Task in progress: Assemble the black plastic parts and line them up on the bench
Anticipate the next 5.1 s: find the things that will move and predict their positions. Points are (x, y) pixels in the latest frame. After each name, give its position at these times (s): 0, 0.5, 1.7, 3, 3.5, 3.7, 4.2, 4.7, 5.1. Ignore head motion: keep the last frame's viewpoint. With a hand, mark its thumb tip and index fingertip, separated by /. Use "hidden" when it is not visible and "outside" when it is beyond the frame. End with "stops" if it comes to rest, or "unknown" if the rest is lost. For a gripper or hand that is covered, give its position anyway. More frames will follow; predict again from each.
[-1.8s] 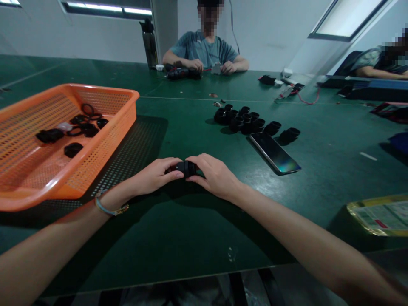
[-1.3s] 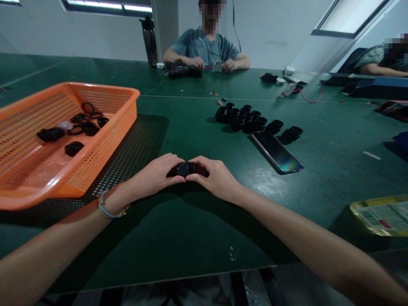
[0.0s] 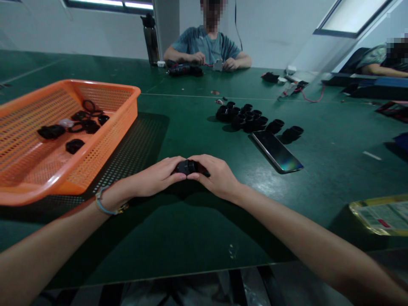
black plastic cylindrical assembly: (186, 167) (187, 167) (216, 135) (233, 125) stops
black plastic round housing: (75, 145) (75, 145) (75, 145) hidden (56, 134) (60, 134) (70, 134) (149, 109) (177, 165)
black plastic ring insert: (91, 127) (91, 127) (91, 127) (91, 127) (91, 127) (91, 127) (86, 125) (156, 107) hidden
left hand: (187, 174)/(187, 172) (187, 174)/(185, 167) (188, 169)/(188, 157) unknown
right hand: (185, 175)/(184, 165) (187, 169)/(188, 167) (211, 136)/(214, 130) (227, 128)/(231, 118) stops

